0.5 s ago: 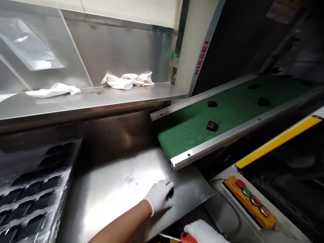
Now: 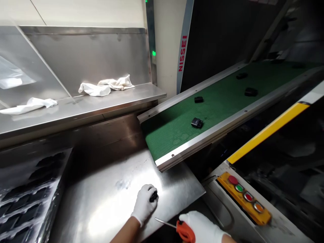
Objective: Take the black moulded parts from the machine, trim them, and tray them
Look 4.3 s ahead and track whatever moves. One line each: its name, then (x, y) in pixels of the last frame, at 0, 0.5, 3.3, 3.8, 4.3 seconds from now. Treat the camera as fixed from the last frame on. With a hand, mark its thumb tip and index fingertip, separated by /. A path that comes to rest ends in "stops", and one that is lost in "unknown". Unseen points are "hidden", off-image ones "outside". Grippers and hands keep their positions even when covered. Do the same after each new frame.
orange air blow gun: (185, 232) outside outside outside outside
black moulded part: (153, 196) outside hidden hidden outside
left hand: (155, 197)/(159, 194) outside unknown
right hand: outside/(185, 232) outside outside outside outside

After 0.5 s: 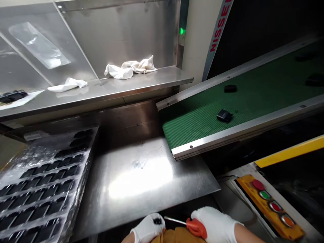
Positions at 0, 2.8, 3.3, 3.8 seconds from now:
orange air blow gun: (196, 228) (185, 231) (185, 232) (182, 233)
right hand: (202, 238)/(201, 234) outside/(193, 235) (191, 242)/(192, 235) (187, 242)/(189, 235)

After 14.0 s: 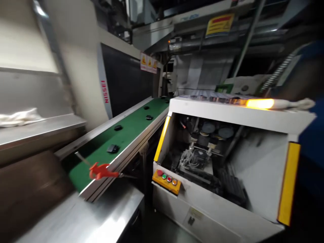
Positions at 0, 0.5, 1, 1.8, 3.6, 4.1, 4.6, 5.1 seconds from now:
black moulded part: (194, 137) (194, 137) (194, 137) (191, 136) hidden outside hidden hidden
black moulded part: (212, 141) (212, 141) (214, 140) (212, 138) hidden (101, 223) (93, 214) hidden

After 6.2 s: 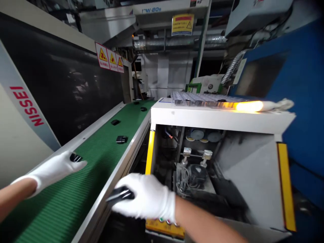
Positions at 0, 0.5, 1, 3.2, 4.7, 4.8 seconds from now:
black moulded part: (120, 196) (213, 149) (206, 149) (210, 150) (207, 149) (207, 149)
black moulded part: hidden (150, 187) (165, 184) (178, 149) (186, 145) (186, 145)
right hand: (115, 208)/(117, 197) (218, 150)/(213, 147) (212, 151)/(205, 147) (208, 148)/(214, 142) (205, 146)/(207, 146) (205, 146)/(207, 146)

